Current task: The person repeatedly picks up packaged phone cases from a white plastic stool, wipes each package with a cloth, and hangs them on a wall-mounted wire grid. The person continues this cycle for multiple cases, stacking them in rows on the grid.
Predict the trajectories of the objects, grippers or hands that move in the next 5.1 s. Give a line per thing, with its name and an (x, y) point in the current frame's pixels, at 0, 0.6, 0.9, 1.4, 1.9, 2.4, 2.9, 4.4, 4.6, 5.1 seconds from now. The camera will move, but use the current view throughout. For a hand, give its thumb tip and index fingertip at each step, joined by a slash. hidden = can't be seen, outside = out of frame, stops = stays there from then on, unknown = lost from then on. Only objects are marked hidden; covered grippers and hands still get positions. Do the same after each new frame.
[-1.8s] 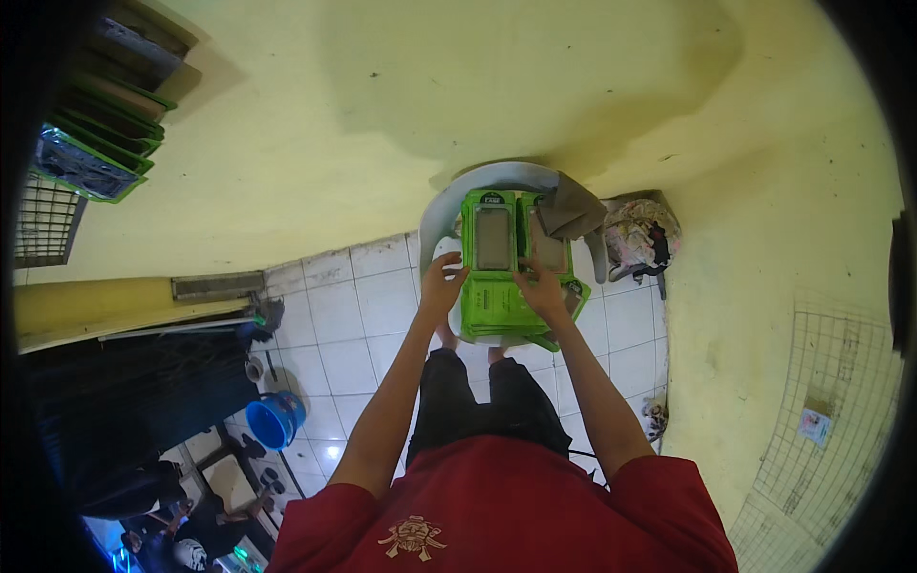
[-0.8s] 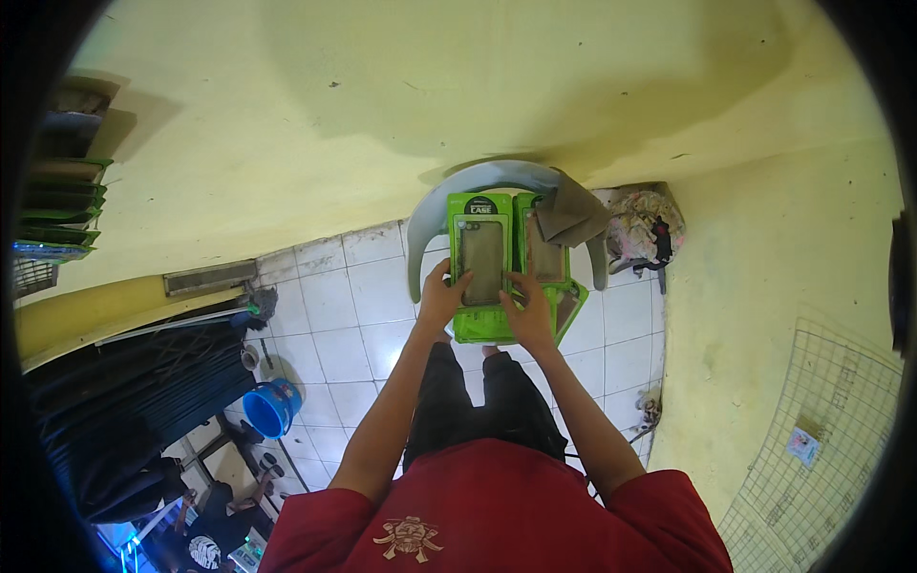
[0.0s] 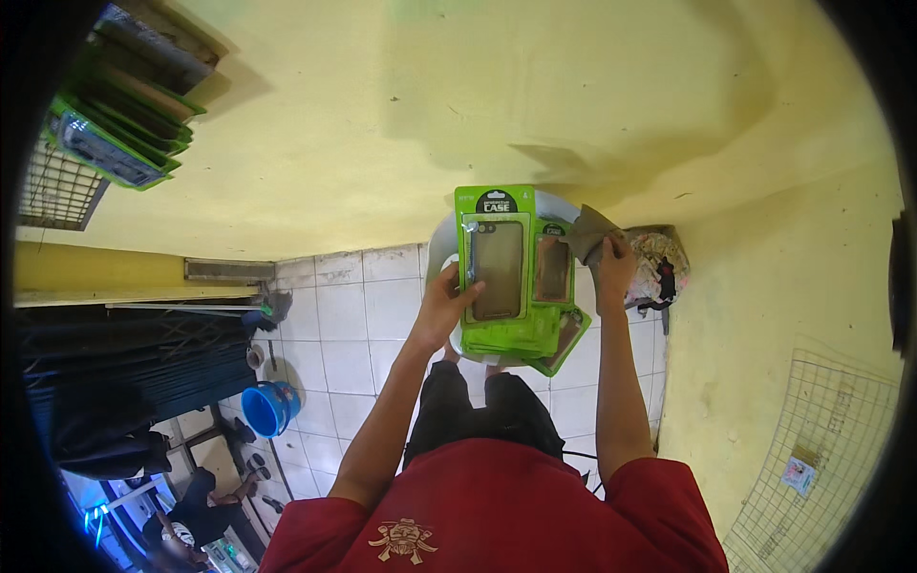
green package with dark phone case: (496, 258) (496, 275) (434, 279) (291, 346) (271, 394) (215, 366) (258, 408) (296, 368) (290, 383) (342, 332)
grey-brown cloth: (593, 236) (533, 465) (358, 422) (229, 403) (266, 431) (355, 397) (372, 480) outside (209, 447) (291, 376)
left hand: (480, 286)/(479, 267) (456, 320)/(466, 256) (375, 353)/(420, 326) (207, 345)/(276, 304) (172, 367)/(216, 314) (75, 345)/(99, 253) (88, 340)/(113, 272) (248, 377)/(279, 352) (252, 395)/(275, 376) (285, 324)/(309, 305)
right hand: (606, 239)/(609, 237) (563, 453)/(667, 415) (337, 428)/(358, 389) (224, 406)/(174, 371) (287, 439)/(218, 413) (375, 427)/(343, 391) (369, 465)/(350, 424) outside (239, 434)/(148, 439) (316, 398)/(287, 373)

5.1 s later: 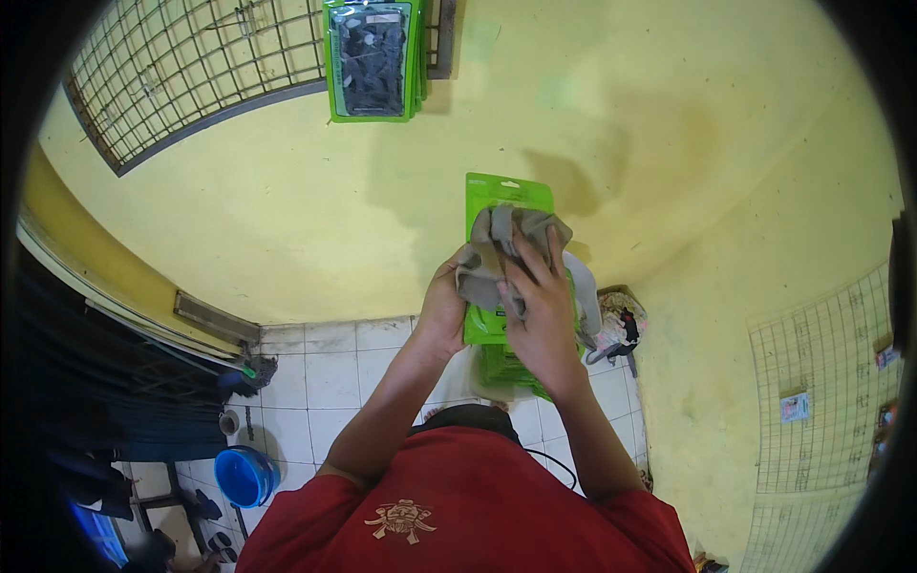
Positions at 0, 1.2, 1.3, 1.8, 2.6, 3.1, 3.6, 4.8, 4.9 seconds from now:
green package with dark phone case: (507, 258) (547, 274) (547, 273) (544, 287) (550, 272) (488, 295) (431, 288) (376, 46) (382, 47)
grey-brown cloth: (504, 258) (622, 263) (627, 247) (573, 275) stops
left hand: (464, 250)/(488, 236) (514, 281)/(521, 283) (515, 284)/(519, 285) (516, 301)/(516, 299) (537, 314)/(528, 280) (459, 314)/(449, 289) (405, 310)/(404, 306) (356, 79)/(345, 64) (359, 83)/(352, 66)
right hand: (503, 292)/(495, 261) (645, 244)/(642, 237) (639, 234)/(636, 225) (567, 297)/(564, 282) (543, 293)/(535, 293) (513, 297)/(515, 299) (455, 315)/(469, 306) (416, 68)/(447, 70) (416, 73)/(446, 74)

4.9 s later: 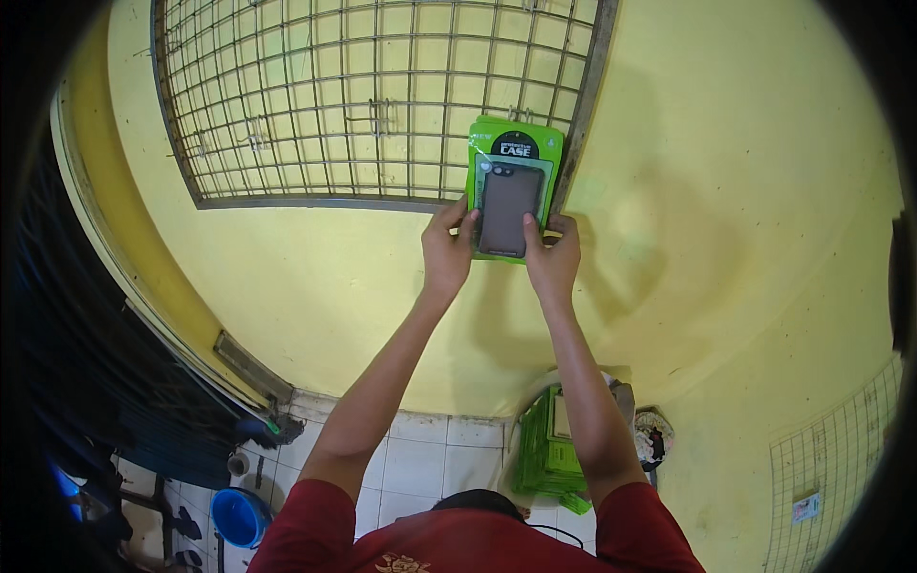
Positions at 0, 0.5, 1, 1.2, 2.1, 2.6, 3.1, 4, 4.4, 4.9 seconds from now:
grey-brown cloth: (623, 395) (623, 395) (623, 395) (623, 395) (623, 395) (623, 395) (623, 395) (621, 398) (698, 380) (681, 384)
green package with clear phone case: (560, 414) (560, 414) (560, 414) (560, 414) (560, 414) (558, 416) (578, 416) (598, 414) (611, 407) (638, 406)
left hand: (474, 215)/(468, 195) (468, 233)/(459, 204) (458, 255)/(448, 230) (463, 351)/(458, 336) (543, 435)/(533, 427) (544, 432)/(531, 422) (565, 426)/(560, 423) (582, 427)/(576, 421) (597, 414)/(582, 404) (620, 405)/(630, 398)
right hand: (527, 218)/(549, 220) (509, 246)/(530, 240) (516, 284)/(547, 264) (564, 382)/(575, 371) (570, 433)/(569, 433) (564, 432)/(564, 432) (593, 448)/(593, 433) (626, 410)/(627, 403) (706, 387)/(703, 381) (650, 420)/(663, 381)

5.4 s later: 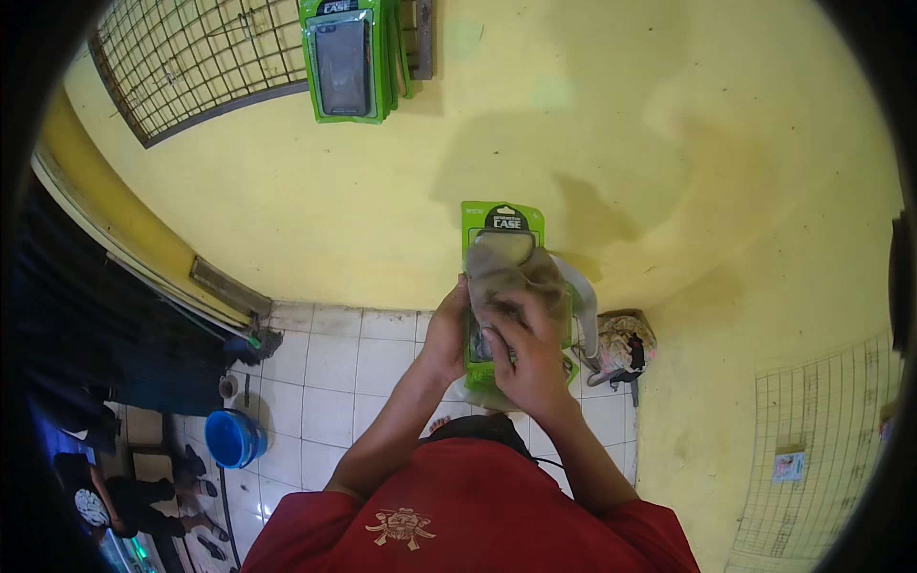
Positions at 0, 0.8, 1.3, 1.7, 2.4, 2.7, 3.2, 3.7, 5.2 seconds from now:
grey-brown cloth: (513, 284) (485, 341) (530, 314) (548, 349) (470, 348) (519, 328) (492, 358) (586, 328) (588, 291)
green package with clear phone case: (502, 282) (488, 265) (500, 316) (478, 333) (441, 270) (497, 322) (492, 304) (541, 331) (527, 319)
left hand: (464, 281)/(501, 276) (446, 256)/(484, 256) (494, 309)/(504, 282) (465, 325)/(477, 309) (404, 267)/(454, 261) (458, 301)/(501, 293) (459, 279)/(500, 280) (515, 300)/(546, 304) (525, 312)/(521, 306)
right hand: (491, 335)/(488, 302) (495, 370)/(485, 333) (524, 336)/(530, 302) (554, 334)/(564, 295) (444, 407)/(431, 386) (496, 357)/(498, 317) (497, 391)/(482, 360) (580, 354)/(577, 333) (572, 321)/(572, 308)

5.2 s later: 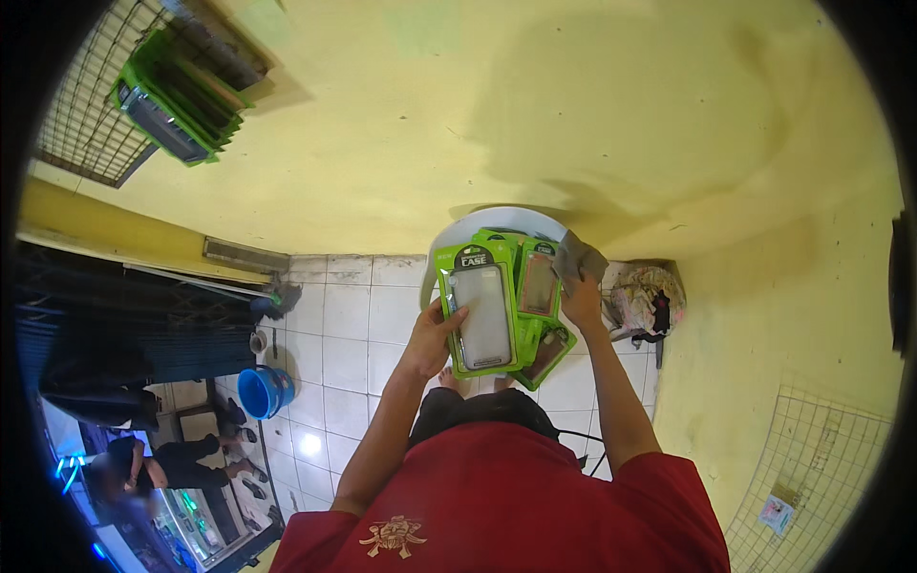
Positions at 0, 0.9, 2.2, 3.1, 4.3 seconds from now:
grey-brown cloth: (580, 262) (493, 278) (493, 278) (493, 278) (582, 264)
green package with clear phone case: (480, 308) (231, 217) (157, 126) (158, 138) (158, 138)
left hand: (464, 309)/(467, 296) (218, 230)/(211, 228) (155, 121)/(157, 118) (330, 271)/(333, 262) (555, 268)/(547, 246)
right hand: (562, 294)/(564, 277) (263, 230)/(288, 243) (177, 116)/(202, 113) (404, 271)/(410, 270) (579, 304)/(580, 300)

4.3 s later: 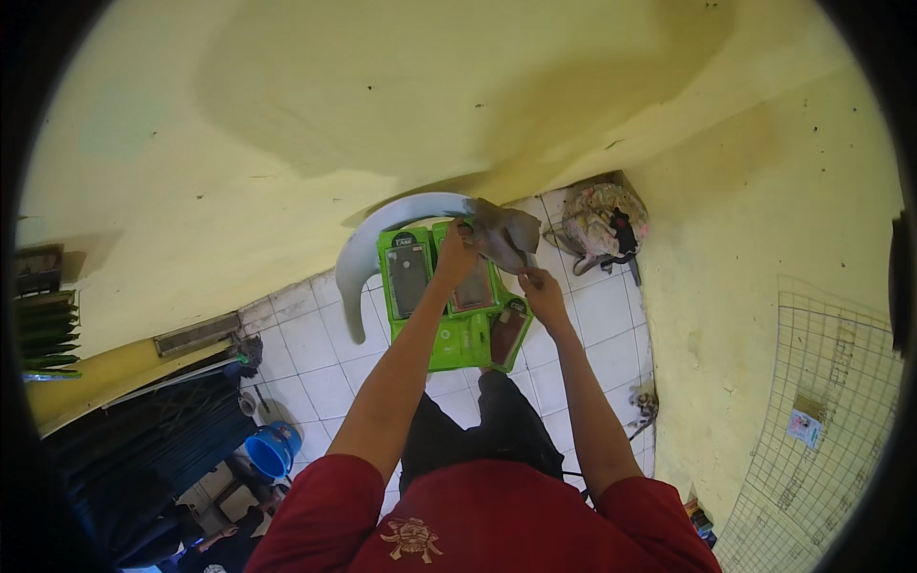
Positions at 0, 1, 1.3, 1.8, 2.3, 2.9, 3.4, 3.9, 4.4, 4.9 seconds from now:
grey-brown cloth: (507, 236) (560, 257) (608, 314) (566, 340) (560, 344) (550, 380) (310, 543) (252, 549) (365, 524) (284, 558)
green package with orange-edged phone case: (468, 276) (468, 276) (468, 276) (468, 276) (468, 276) (456, 281) (342, 416) (264, 453) (222, 428) (291, 470)
left hand: (481, 242)/(465, 219) (556, 250)/(553, 226) (591, 336)/(597, 310) (497, 334)/(495, 324) (458, 278)/(443, 274) (448, 305)/(436, 282) (288, 431)/(340, 381) (212, 454)/(254, 419) (189, 428)/(210, 400) (263, 462)/(284, 420)
right hand: (522, 276)/(522, 269) (590, 283)/(568, 271) (647, 298)/(605, 279) (591, 325)/(577, 305) (587, 334)/(575, 315) (571, 361)/(565, 322) (337, 480)/(313, 439) (329, 523)/(288, 507) (399, 501)/(402, 465) (328, 519)/(294, 502)

